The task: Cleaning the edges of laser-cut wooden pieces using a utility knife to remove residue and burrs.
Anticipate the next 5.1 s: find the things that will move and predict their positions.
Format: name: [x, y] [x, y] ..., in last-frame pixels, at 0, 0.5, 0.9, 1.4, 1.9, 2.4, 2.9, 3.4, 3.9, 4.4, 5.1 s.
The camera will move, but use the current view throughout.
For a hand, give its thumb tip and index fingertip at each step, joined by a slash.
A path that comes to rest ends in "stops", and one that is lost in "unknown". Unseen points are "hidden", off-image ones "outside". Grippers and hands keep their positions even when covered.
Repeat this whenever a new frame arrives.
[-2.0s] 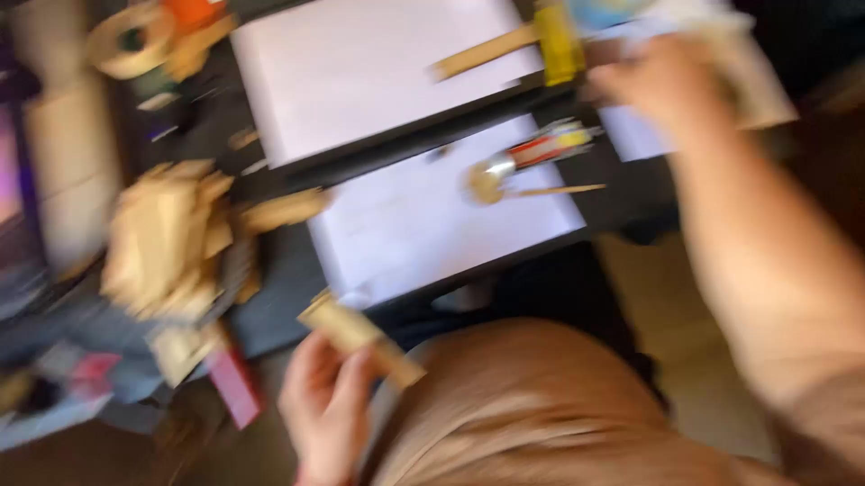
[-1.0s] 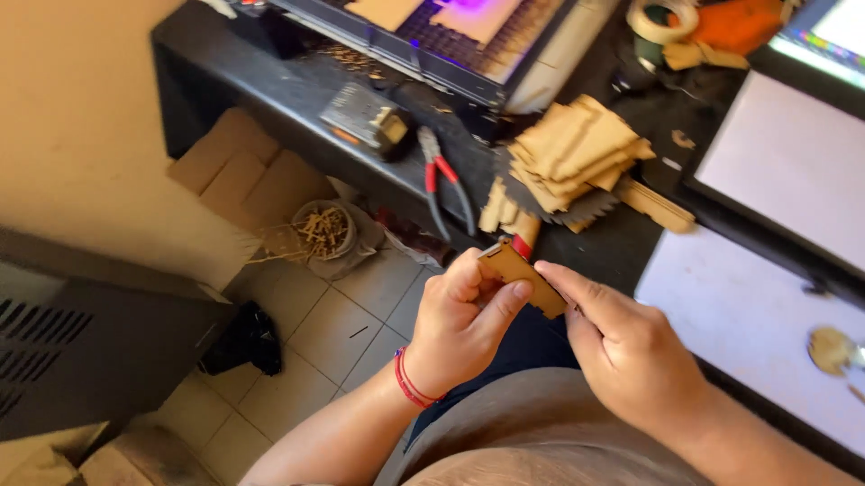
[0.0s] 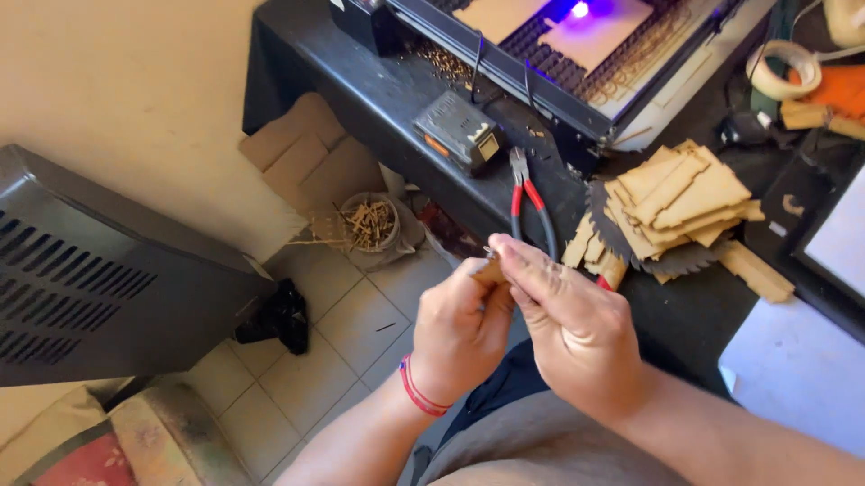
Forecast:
notched wooden strip with slot and ring: [492, 270] [484, 275] [481, 270] [458, 252] [522, 276] [492, 251] [504, 254] [501, 251] [528, 280] [555, 292] [688, 367]
reddish-brown sandpaper piece: hidden hidden hidden hidden [547, 250] [532, 321] [555, 340] [581, 361] [609, 385] [608, 385] [784, 473]
left hand: [505, 283]/[512, 271] [502, 283]/[504, 279] [501, 278]/[511, 280] [450, 251]/[459, 261] [534, 276]/[542, 289] [489, 252]/[468, 269] [508, 260]/[480, 278] [502, 255]/[477, 271] [526, 284]/[508, 286] [570, 302]/[590, 244] [716, 376]/[734, 358]
right hand: [510, 291]/[498, 254] [526, 298]/[510, 261] [526, 295]/[509, 263] [549, 317]/[527, 288] [568, 252]/[541, 234] [534, 310]/[523, 274] [547, 307]/[540, 261] [545, 332]/[534, 296] [585, 338]/[534, 319] [584, 331]/[600, 374] [772, 415]/[752, 430]

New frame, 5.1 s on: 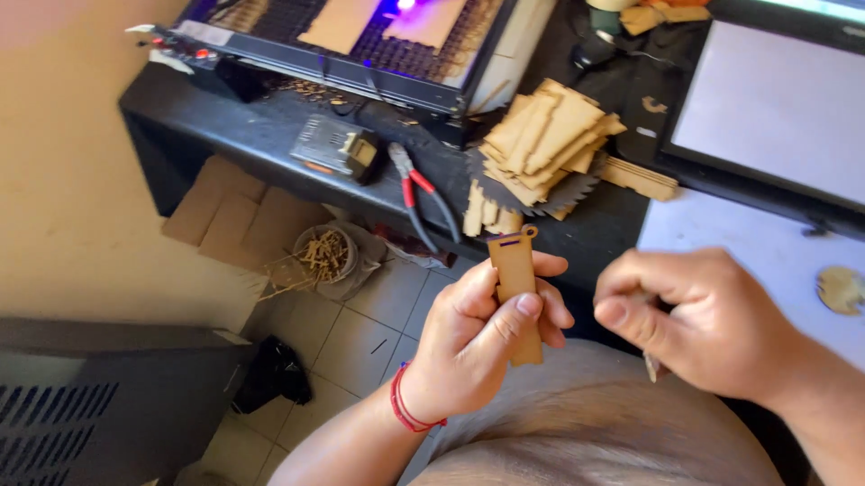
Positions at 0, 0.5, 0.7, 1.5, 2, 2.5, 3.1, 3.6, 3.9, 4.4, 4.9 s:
notched wooden strip with slot and ring: [516, 294] [635, 286] [655, 296] [607, 333] [593, 338] [596, 337] [662, 320] [708, 364] [730, 353] [723, 338] [713, 344]
reddish-brown sandpaper piece: [650, 354] [738, 390] [755, 416] [800, 351] [817, 326] stops
yellow utility knife: hidden hidden hidden outside outside outside outside outside [849, 473] [821, 470] [836, 469]
left hand: [530, 295]/[559, 271] [637, 319]/[634, 252] [656, 318]/[647, 272] [616, 345]/[601, 338] [611, 355]/[614, 355] [614, 353]/[615, 355] [673, 337]/[683, 332] [719, 379]/[734, 376] [738, 369]/[755, 350] [724, 355]/[738, 328] [709, 356]/[725, 331]
right hand: [599, 309]/[605, 327] [702, 309]/[673, 300] [741, 337]/[705, 312] [797, 330]/[786, 288] outside outside outside outside/[781, 462] outside/[791, 444] [808, 454]/[747, 449] [820, 447]/[737, 396]

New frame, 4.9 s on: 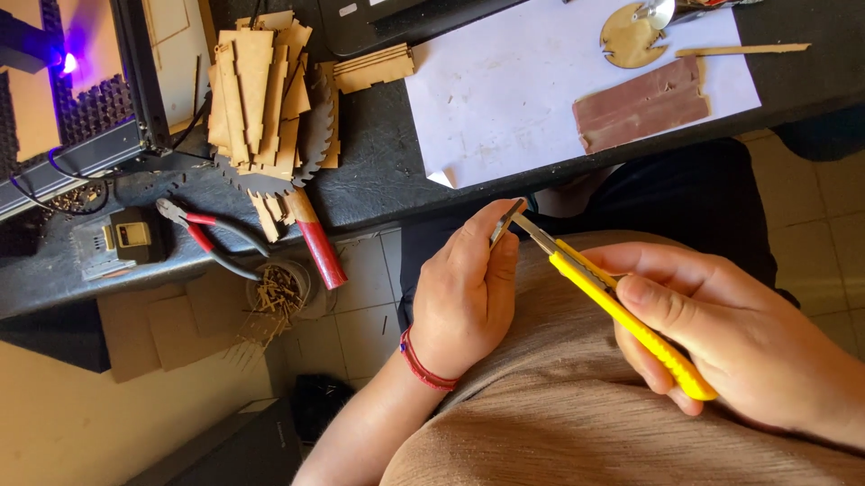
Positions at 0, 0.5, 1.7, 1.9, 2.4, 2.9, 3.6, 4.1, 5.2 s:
notched wooden strip with slot and ring: [506, 224] [507, 226] [518, 217] [517, 228] [513, 260] [543, 267] [542, 298] [600, 243] [570, 259]
yellow utility knife: [622, 313] [619, 312] [664, 330] [632, 356] [695, 244] [590, 187] [620, 233] [745, 137] [667, 213]
left hand: [506, 241]/[511, 203] [505, 246]/[512, 210] [490, 239]/[512, 189] [499, 221]/[506, 184] [527, 266]/[564, 254] [559, 283]/[594, 275] [561, 311]/[578, 321] [540, 318]/[555, 347] [551, 270]/[574, 286]
right hand: [622, 283]/[557, 260] [614, 296]/[563, 274] [654, 287]/[552, 254] [617, 319]/[546, 258] [644, 273]/[624, 221] [568, 220]/[565, 236] [583, 266]/[580, 271] [687, 178]/[698, 166] [714, 216]/[684, 167]

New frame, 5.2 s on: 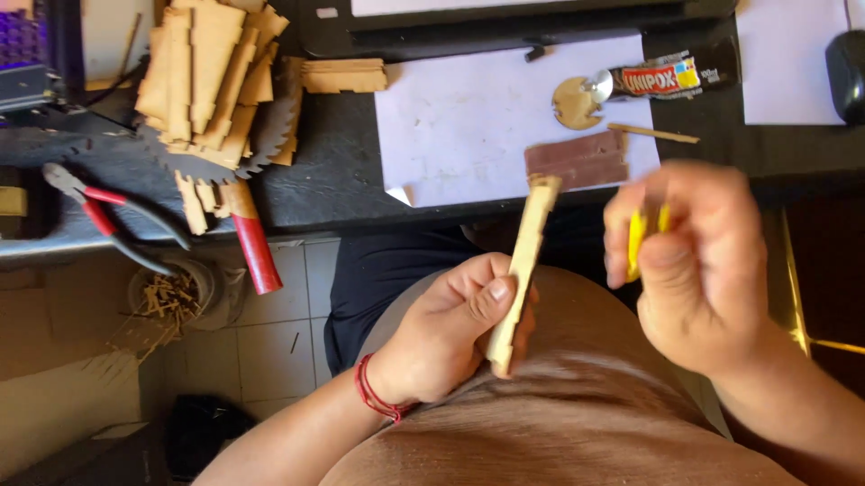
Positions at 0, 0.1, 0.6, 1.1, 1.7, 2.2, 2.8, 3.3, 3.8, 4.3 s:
notched wooden strip with slot and ring: [523, 277] [521, 279] [528, 292] [528, 292] [531, 289] [524, 286] [532, 278] [538, 287] stops
yellow utility knife: [646, 232] [593, 250] [571, 261] [574, 265] [613, 278] [598, 270] [568, 302] [584, 272] [595, 284] [570, 264]
left hand: [508, 285]/[523, 303] [510, 294]/[519, 311] [530, 314]/[517, 332] [530, 314]/[515, 334] [531, 314]/[518, 331] [507, 293]/[515, 326] [520, 288]/[540, 307] [528, 296]/[525, 330] [530, 305]/[508, 331] [532, 306]/[509, 334]
right hand: [660, 246]/[630, 206] [608, 258]/[577, 236] [564, 279]/[557, 244] [571, 282]/[561, 245] [574, 299]/[566, 267] [603, 278]/[569, 246] [578, 304]/[566, 271] [591, 275]/[583, 248] [610, 275]/[585, 267] [589, 266]/[582, 254]

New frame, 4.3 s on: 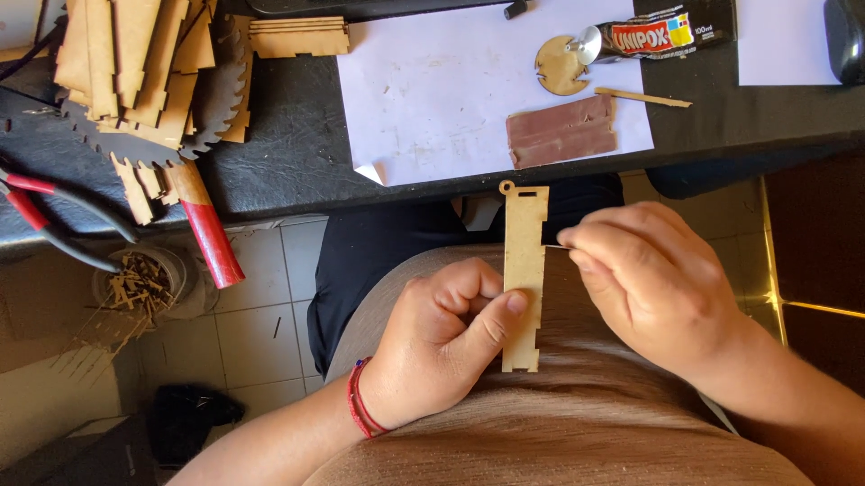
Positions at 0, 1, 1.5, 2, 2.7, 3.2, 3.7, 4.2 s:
notched wooden strip with slot and ring: [523, 277] [535, 280] [534, 280] [527, 272] [514, 259] [568, 272] [643, 313] [652, 217]
yellow utility knife: [561, 247] [566, 261] hidden hidden [672, 265] [673, 262] [734, 265] [801, 269]
left hand: [520, 295]/[496, 326] [523, 305]/[501, 327] [519, 304]/[500, 324] [513, 295]/[502, 312] [506, 277]/[500, 301] [523, 287]/[516, 300] [655, 368]/[590, 344] [525, 211]/[522, 239]
right hand: [581, 248]/[574, 235] [573, 254]/[568, 241] [567, 266]/[563, 250] [572, 319]/[561, 301] [562, 320]/[547, 297] [635, 246]/[612, 253] [696, 307]/[691, 326] [799, 223]/[763, 240]

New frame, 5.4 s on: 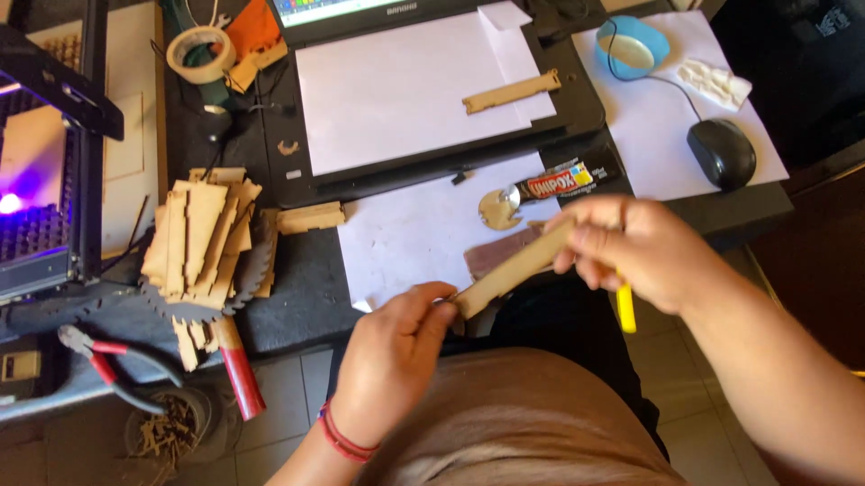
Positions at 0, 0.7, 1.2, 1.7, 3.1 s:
notched wooden strip with slot and ring: [514, 270] [500, 202] [342, 127] [339, 133] [337, 136]
yellow utility knife: [624, 294] [569, 276] [601, 274] [631, 298] [650, 327]
left hand: [445, 309]/[452, 294] [475, 212]/[482, 186] [346, 144]/[347, 122] [342, 143]/[344, 129] [501, 106]/[496, 108]
right hand: [576, 235]/[549, 234] [546, 206]/[552, 209] [568, 217]/[545, 211] [603, 240]/[580, 233] [623, 265]/[600, 256]

